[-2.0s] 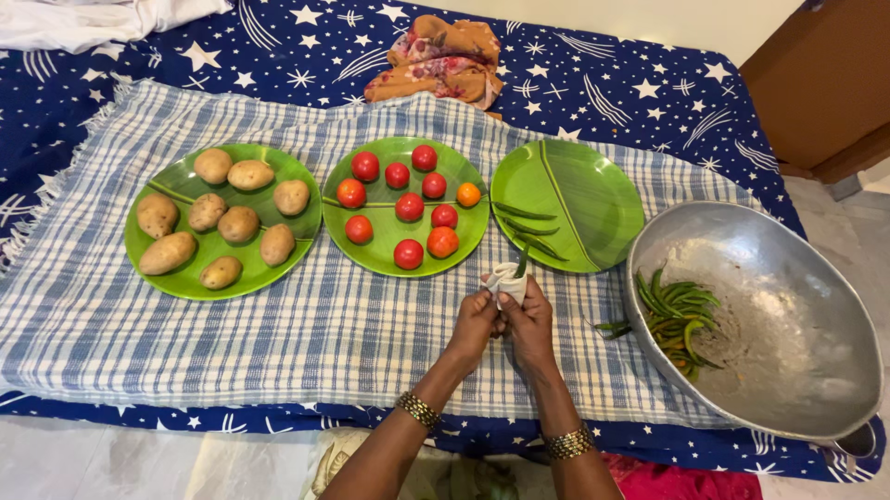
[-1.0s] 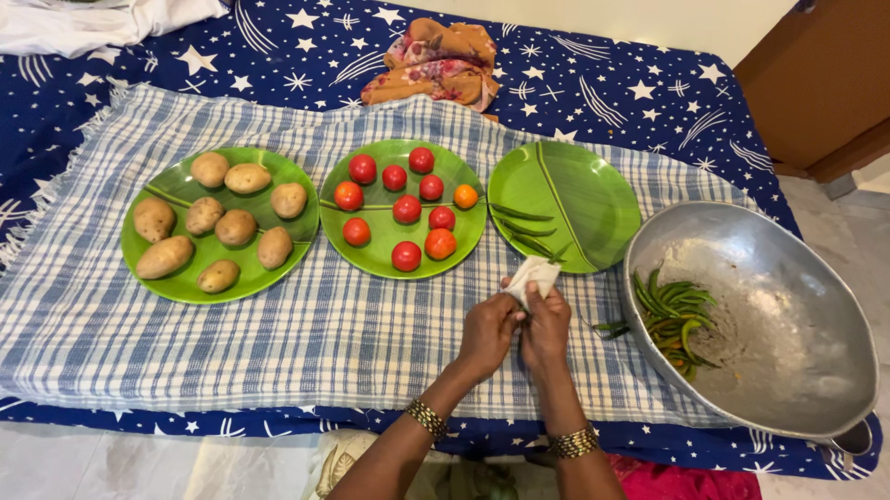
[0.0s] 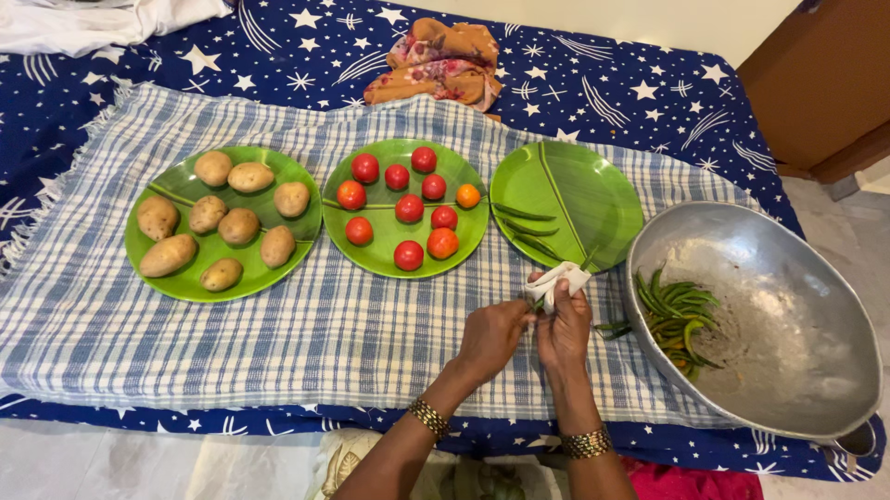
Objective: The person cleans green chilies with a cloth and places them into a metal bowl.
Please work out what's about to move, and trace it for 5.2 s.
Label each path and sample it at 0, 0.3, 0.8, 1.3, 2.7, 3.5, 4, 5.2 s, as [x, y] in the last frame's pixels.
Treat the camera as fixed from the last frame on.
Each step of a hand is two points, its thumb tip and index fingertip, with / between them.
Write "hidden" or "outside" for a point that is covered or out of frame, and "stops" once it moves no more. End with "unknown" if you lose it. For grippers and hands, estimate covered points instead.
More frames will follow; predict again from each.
small white cloth: [559, 282] [542, 284] [550, 286] [559, 284] [568, 286] [565, 283] [569, 283] [540, 282]
long green chili: [563, 281] [554, 274] [546, 291] [549, 298] [546, 304] stops
right hand: [567, 281]/[556, 270] [544, 281]/[534, 273] [558, 284]/[543, 278] [566, 281]/[557, 271] [576, 283]/[568, 271] [567, 283]/[561, 271] [571, 281]/[566, 271] [547, 282]/[535, 275]

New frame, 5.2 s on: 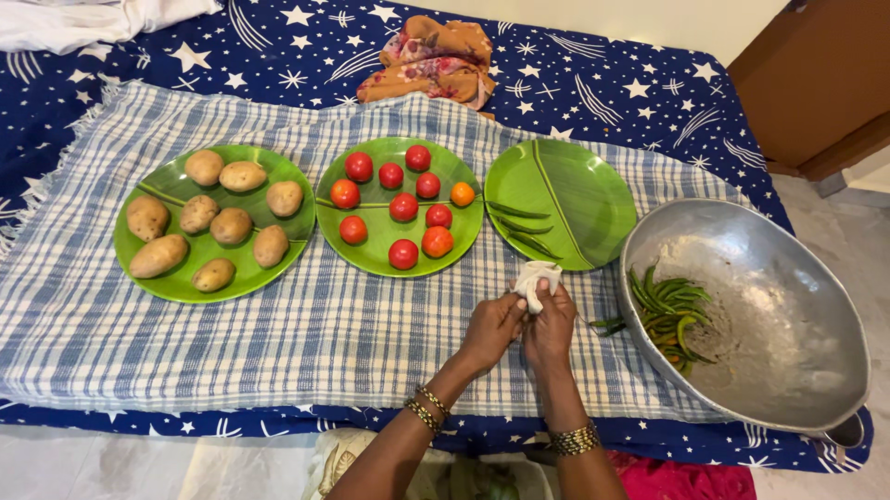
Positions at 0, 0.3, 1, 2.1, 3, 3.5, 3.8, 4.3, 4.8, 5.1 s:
small white cloth: [537, 281] [559, 281] [521, 283] [530, 281] [530, 279] [526, 280] [550, 280] [523, 285] [573, 281] [527, 283]
long green chili: [538, 302] [539, 302] hidden hidden [544, 261] [537, 257] [552, 280] [531, 259] [556, 311] [538, 260]
left hand: [526, 301]/[525, 322] [537, 314]/[525, 327] [511, 293]/[521, 309] [520, 307]/[519, 309] [519, 298]/[520, 310] [517, 304]/[516, 307] [539, 324]/[533, 332] [512, 310]/[509, 315] [545, 327]/[534, 337] [521, 310]/[518, 317]
right hand: [544, 280]/[532, 274] [569, 280]/[557, 273] [521, 284]/[511, 279] [528, 284]/[520, 278] [529, 280]/[520, 275] [518, 287]/[516, 277] [548, 279]/[542, 273] [516, 288]/[511, 280] [576, 278]/[563, 276] [524, 283]/[516, 276]

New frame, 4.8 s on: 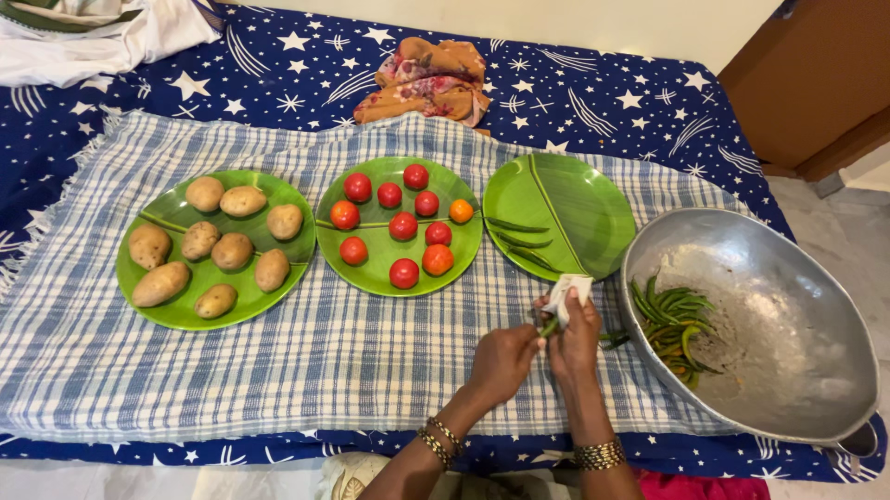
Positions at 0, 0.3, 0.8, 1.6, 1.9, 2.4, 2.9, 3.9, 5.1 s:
small white cloth: [569, 293] [523, 297] [540, 298] [527, 299] [553, 293] [527, 297] [554, 293] [528, 296] [523, 297]
long green chili: [553, 324] [533, 273] hidden hidden [543, 326] [536, 272] [533, 309] [541, 271] [533, 268]
left hand: [543, 341]/[533, 351] [518, 324]/[516, 331] [522, 318]/[531, 314] [513, 326]/[512, 328] [536, 344]/[526, 350] [519, 322]/[519, 327] [520, 320]/[528, 334] [518, 321]/[521, 315] [513, 309]/[518, 325]
right hand: [572, 290]/[560, 288] [520, 297]/[513, 290] [541, 298]/[531, 295] [520, 308]/[519, 295] [548, 291]/[543, 285] [521, 299]/[517, 288] [554, 294]/[545, 287] [521, 298]/[517, 287] [517, 301]/[512, 288]

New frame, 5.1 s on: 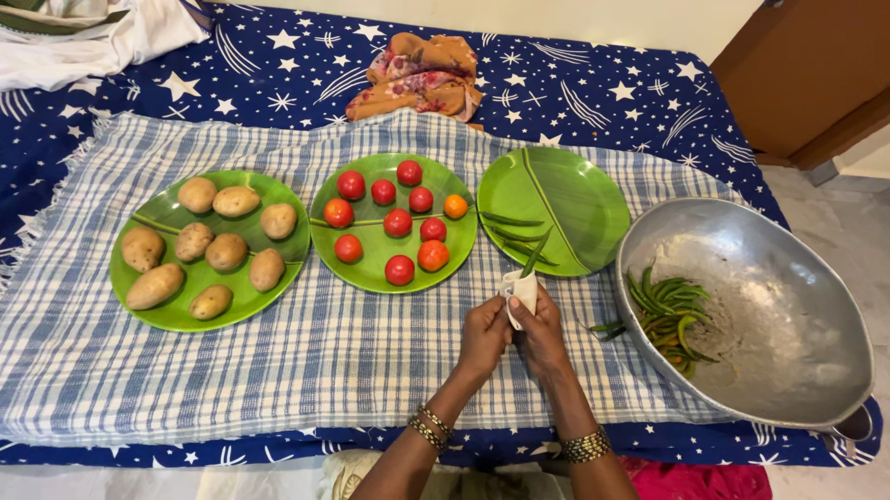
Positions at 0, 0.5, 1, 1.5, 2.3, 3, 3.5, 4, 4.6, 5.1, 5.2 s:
small white cloth: [520, 293] [531, 291] [545, 291] [562, 289] [559, 289] [530, 289] [521, 289] [525, 290] [542, 289] [531, 290] [522, 293]
long green chili: [530, 264] [541, 264] [543, 271] [550, 286] [543, 288] [538, 274] [519, 268] [536, 270] [546, 285] [540, 273] [533, 268]
left hand: [510, 305]/[516, 321] [519, 308]/[523, 324] [530, 318]/[531, 335] [539, 327]/[537, 341] [537, 325]/[531, 338] [521, 309]/[524, 307] [510, 302]/[516, 294] [519, 314]/[512, 320] [534, 326]/[520, 333] [519, 311]/[524, 337] [513, 306]/[515, 332]
right hand: [514, 298]/[509, 284] [529, 292]/[523, 286] [544, 286]/[532, 285] [561, 282]/[549, 283] [556, 284]/[546, 287] [554, 295]/[528, 266] [543, 293]/[514, 276] [525, 293]/[515, 280] [545, 289]/[535, 284] [530, 290]/[520, 277] [521, 296]/[511, 285]

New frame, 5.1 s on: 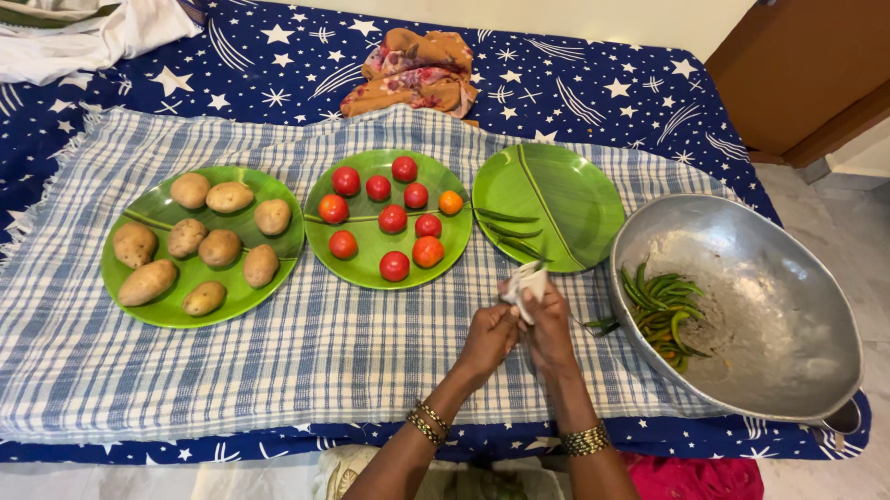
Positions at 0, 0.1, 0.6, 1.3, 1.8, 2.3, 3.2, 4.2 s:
small white cloth: [526, 286] [517, 289] [527, 288] [533, 290] [534, 288] [536, 288] [539, 290] [495, 274]
long green chili: [535, 269] [528, 264] [540, 269] [540, 271] [546, 269] [534, 270] [535, 267] [491, 253]
left hand: [515, 307]/[519, 334] [508, 303]/[510, 328] [509, 307]/[509, 309] [515, 308]/[514, 316] [521, 306]/[520, 324] [523, 307]/[516, 318] [522, 310]/[528, 318] [490, 291]/[502, 293]
right hand: [525, 286]/[515, 274] [516, 292]/[506, 282] [518, 289]/[519, 277] [527, 290]/[522, 285] [528, 288]/[522, 286] [530, 287]/[524, 282] [532, 287]/[526, 286] [498, 313]/[504, 276]

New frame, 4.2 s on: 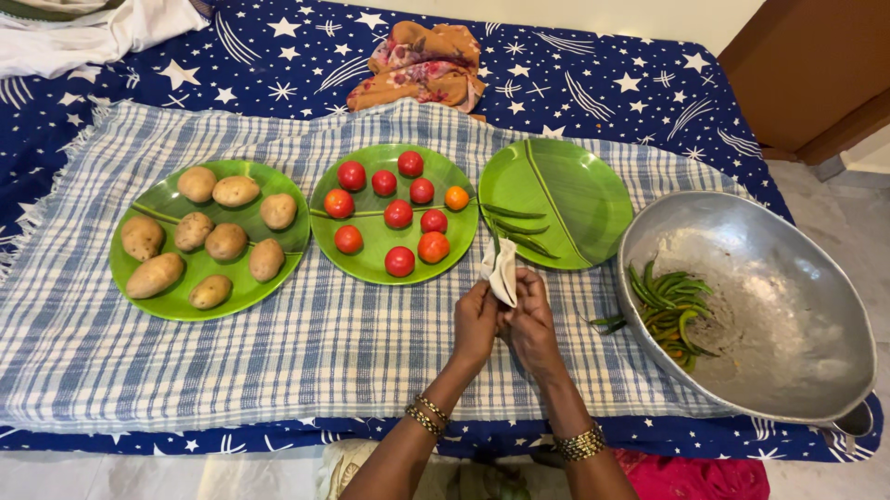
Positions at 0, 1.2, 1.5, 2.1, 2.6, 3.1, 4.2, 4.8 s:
small white cloth: [501, 271] [549, 267] [508, 276] [581, 272] [523, 281] [484, 292] stops
long green chili: [496, 250] [533, 300] [518, 254] [513, 279] [491, 264] hidden [538, 196] [538, 196]
left hand: [495, 288]/[507, 290] [532, 317]/[515, 320] [513, 305]/[509, 297] [499, 289]/[495, 292] [471, 282]/[471, 270] [506, 210]/[512, 201] [712, 306]/[753, 315] [658, 270]/[649, 273]
right hand: [503, 310]/[510, 273] [550, 283]/[554, 268] [512, 299]/[513, 284] [580, 280]/[587, 272] [524, 292]/[527, 283] [475, 296]/[476, 288] [477, 297]/[478, 289] [483, 303]/[484, 293]

